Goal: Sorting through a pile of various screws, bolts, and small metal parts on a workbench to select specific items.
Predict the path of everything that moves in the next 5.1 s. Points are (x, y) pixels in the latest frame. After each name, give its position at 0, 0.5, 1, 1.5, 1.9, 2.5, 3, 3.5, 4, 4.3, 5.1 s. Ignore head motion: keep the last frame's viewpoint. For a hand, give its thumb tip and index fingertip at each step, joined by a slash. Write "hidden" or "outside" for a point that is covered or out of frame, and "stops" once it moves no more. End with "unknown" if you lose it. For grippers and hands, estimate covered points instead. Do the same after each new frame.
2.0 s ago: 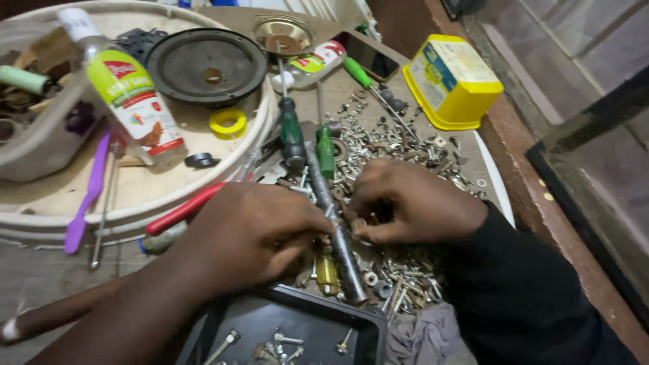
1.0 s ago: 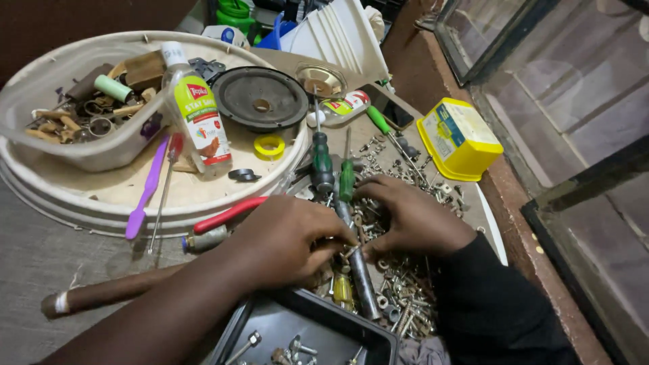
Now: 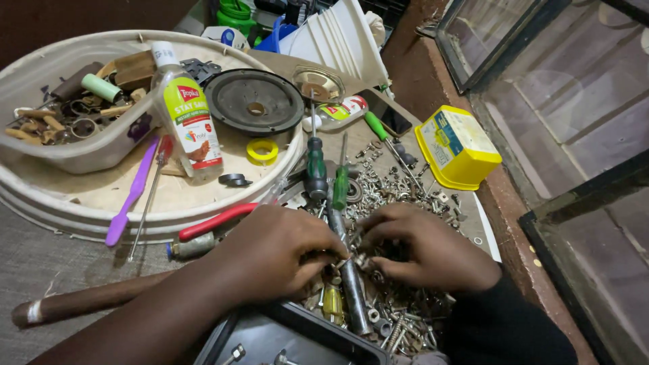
thin silver bolt: (344, 262) (343, 259) (353, 248) (344, 241) (347, 244) (343, 237) (345, 234) (340, 238) hidden hidden (339, 247)
chunky metal nut: (364, 263) (367, 254) (362, 258) (353, 242) (354, 247) (350, 239) (349, 236) (347, 238) (348, 245) (352, 243) (345, 247)
left hand: (324, 262)/(345, 258) (326, 259)/(344, 258) (330, 254)/(348, 253) (346, 255)/(343, 241) (350, 258)/(326, 255) (340, 249)/(343, 234) (338, 246)/(346, 229) (336, 248)/(343, 233) (339, 250)/(347, 238) (333, 247)/(344, 241) (337, 250)/(347, 240)
right hand: (368, 263)/(363, 252) (370, 257)/(364, 244) (370, 260)/(370, 253) (368, 245)/(365, 233) (367, 249)/(361, 219) (357, 258)/(363, 214) (362, 244)/(357, 224) (364, 243)/(356, 231) (354, 256)/(357, 235) (367, 240)/(358, 243) (353, 261)/(356, 238)

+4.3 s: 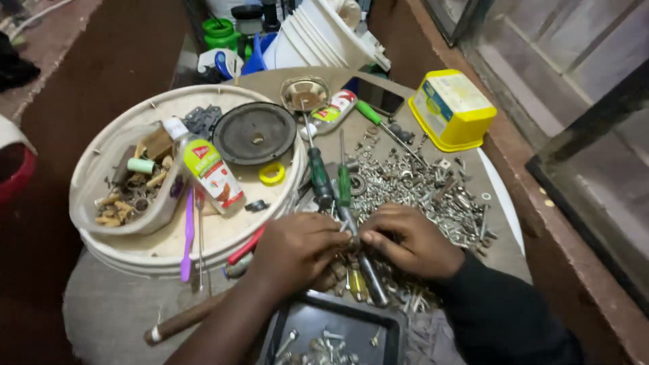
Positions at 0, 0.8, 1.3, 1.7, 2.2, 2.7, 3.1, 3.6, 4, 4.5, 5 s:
thin silver bolt: hidden (345, 245) hidden hidden hidden (334, 208) (329, 217) hidden hidden hidden hidden
chunky metal nut: (355, 239) (347, 246) (375, 232) hidden hidden hidden hidden hidden hidden hidden hidden
left hand: (342, 245)/(349, 239) (344, 248)/(350, 239) (339, 245)/(347, 237) (340, 243)/(350, 238) (333, 235)/(344, 232) (323, 228)/(334, 219) (317, 225)/(325, 214) (316, 239)/(332, 231) (320, 235)/(330, 230) (327, 240)/(335, 237) (329, 240)/(337, 236)
right hand: (364, 236)/(360, 238) (353, 257)/(352, 238) (380, 232)/(382, 222) (406, 216)/(401, 216) (389, 200)/(386, 188) (380, 227)/(369, 209) (386, 220)/(374, 210) (393, 185)/(393, 176) (379, 204)/(376, 191) (413, 178)/(410, 167) (375, 235)/(364, 217)

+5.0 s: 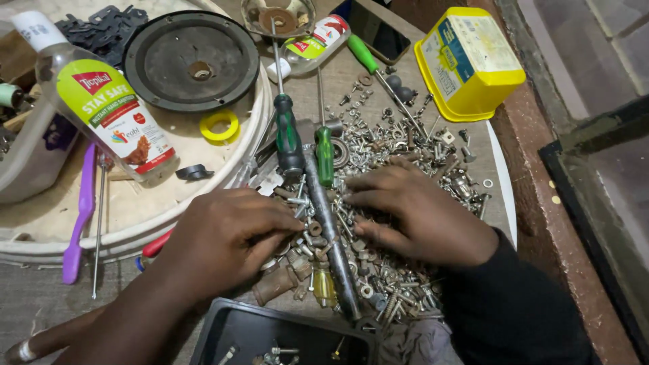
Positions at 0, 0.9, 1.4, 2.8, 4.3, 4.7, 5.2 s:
left hand: (291, 234)/(302, 231) (291, 235)/(302, 233) (291, 239)/(304, 237) (279, 212)/(298, 204) (283, 217)/(296, 210) (282, 218)/(296, 211) (290, 219)/(305, 212)
right hand: (353, 231)/(342, 202) (372, 188)/(363, 175) (386, 147)/(383, 121) (455, 98)/(452, 90) (368, 174)/(364, 147) (401, 141)/(403, 124) (448, 148)/(441, 131)

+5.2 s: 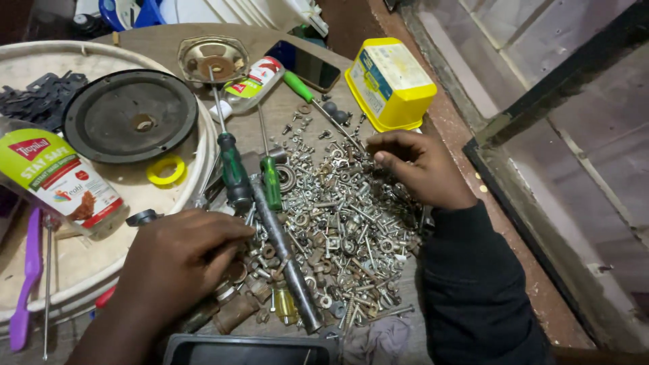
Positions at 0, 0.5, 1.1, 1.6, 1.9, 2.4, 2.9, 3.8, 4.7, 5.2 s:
small silver nut: hidden hidden hidden hidden (367, 272) (355, 275) (297, 264) (288, 253) (287, 254) (292, 256)
left hand: (241, 243)/(253, 234) (247, 247)/(261, 241) (240, 251)/(262, 241) (247, 254)/(263, 243) (259, 268)/(273, 259) (269, 277)/(281, 267) (276, 294)/(278, 263) (272, 265)/(281, 256) stops
right hand: (376, 157)/(368, 144) (409, 190)/(403, 177) (353, 296)/(356, 257) (361, 304)/(356, 276) (376, 283)/(369, 265) (355, 284)/(363, 271) (309, 272)/(305, 260) (296, 246)/(292, 253) (288, 259)/(285, 252) (303, 250)/(297, 263)

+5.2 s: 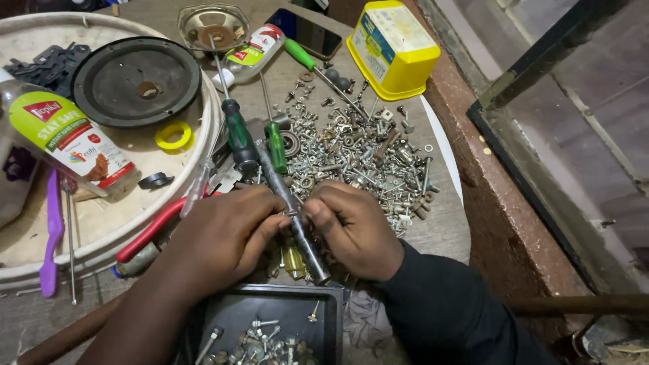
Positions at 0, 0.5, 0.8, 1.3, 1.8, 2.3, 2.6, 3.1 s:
thin silver bolt: (290, 214) (292, 218) (298, 205) (288, 207) (290, 201) (284, 194) (279, 189) (272, 181)
small shiny hex nut: hidden hidden hidden hidden hidden hidden (308, 118) (294, 171)
left hand: (284, 219)/(289, 218) (296, 235)/(290, 225) (293, 235)/(290, 211) (285, 233)/(285, 217) (285, 225)/(283, 215) (287, 227)/(283, 218) (282, 219)/(280, 208) (273, 200)/(269, 181)
right hand: (311, 203)/(306, 219) (293, 225)/(293, 215) (310, 218)/(307, 209) (374, 143)/(363, 135) (321, 136)/(325, 130) (309, 131)/(310, 123) (311, 123)/(310, 119) (291, 181)/(294, 167)

